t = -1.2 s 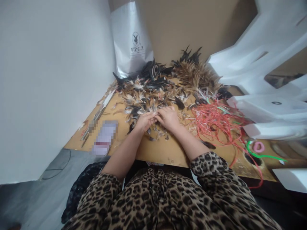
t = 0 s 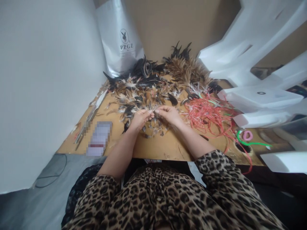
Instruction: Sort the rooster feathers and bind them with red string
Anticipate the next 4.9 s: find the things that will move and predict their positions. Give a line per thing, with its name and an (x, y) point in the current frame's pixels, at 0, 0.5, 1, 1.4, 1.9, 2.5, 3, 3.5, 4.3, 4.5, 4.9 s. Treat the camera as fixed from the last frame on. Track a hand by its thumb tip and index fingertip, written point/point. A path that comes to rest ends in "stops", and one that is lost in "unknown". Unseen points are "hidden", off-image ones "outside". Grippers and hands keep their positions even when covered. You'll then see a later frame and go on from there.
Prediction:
right hand: (155, 111)/(156, 112) (155, 111)/(156, 112) (174, 120)/(174, 121) (173, 120)/(172, 122) (158, 108)/(158, 108) (160, 114)/(159, 115) (158, 108)/(157, 109) (156, 107)/(158, 108) (157, 108)/(157, 109) stops

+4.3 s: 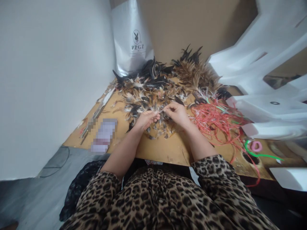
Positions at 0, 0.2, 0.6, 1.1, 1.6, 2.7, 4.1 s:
small bunch of brown and white feathers: (159, 111) (159, 111) (159, 113) (158, 114) (162, 122) (158, 115) (159, 113)
left hand: (158, 113)/(159, 114) (159, 113)/(159, 115) (161, 116)/(161, 118) (159, 115)/(158, 119) (166, 127)/(162, 131) (157, 116)/(158, 121) (158, 114)/(159, 119)
right hand: (164, 109)/(164, 111) (164, 109)/(163, 111) (164, 109)/(162, 111) (163, 112)/(162, 115) (161, 119)/(162, 121) (160, 117)/(160, 120) (158, 111)/(159, 114)

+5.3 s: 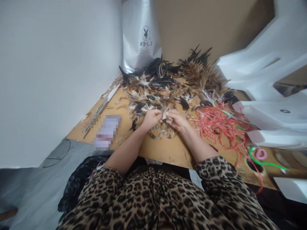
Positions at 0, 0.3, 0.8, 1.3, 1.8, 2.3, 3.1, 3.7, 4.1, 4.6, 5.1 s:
right hand: (166, 113)/(169, 116) (165, 114)/(169, 116) (166, 113)/(171, 116) (165, 115)/(169, 117) (169, 118)/(169, 120) (166, 113)/(167, 116) (168, 116)/(168, 119) (167, 118)/(161, 117) stops

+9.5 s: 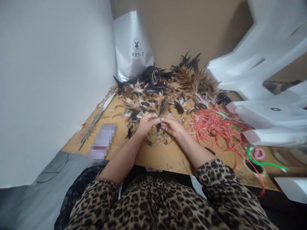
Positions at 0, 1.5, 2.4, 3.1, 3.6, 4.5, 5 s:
small bunch of brown and white feathers: (159, 118) (160, 117) (184, 101) (194, 97) hidden hidden hidden
left hand: (159, 119)/(157, 119) (161, 121)/(156, 116) (155, 115)/(155, 114) (151, 113)/(151, 113) (152, 114)/(152, 114) (155, 116)/(155, 116) (156, 116)/(155, 117)
right hand: (160, 119)/(164, 121) (160, 119)/(163, 121) (184, 102)/(185, 105) (192, 103)/(194, 104) (177, 106)/(176, 108) (159, 122)/(159, 124) (162, 112)/(163, 113)

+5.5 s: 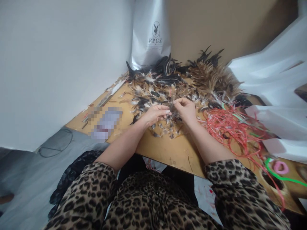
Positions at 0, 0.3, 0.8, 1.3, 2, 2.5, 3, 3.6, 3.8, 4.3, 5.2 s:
left hand: (170, 112)/(169, 110) (169, 111)/(166, 108) (169, 115)/(168, 112) (169, 110)/(169, 111) (169, 109)/(167, 110) (162, 102)/(158, 102) (162, 102)/(159, 102) (162, 102)/(158, 102) (160, 102)/(157, 102) (161, 102)/(157, 101) (163, 103)/(160, 102)
right hand: (174, 102)/(175, 105) (174, 101)/(172, 104) (170, 112)/(170, 111) (171, 107)/(175, 110) (171, 104)/(174, 107) (175, 110)/(175, 112) (161, 117)/(165, 113) (178, 98)/(180, 98) (174, 112)/(173, 106) (176, 111)/(176, 112) (172, 105)/(174, 107)

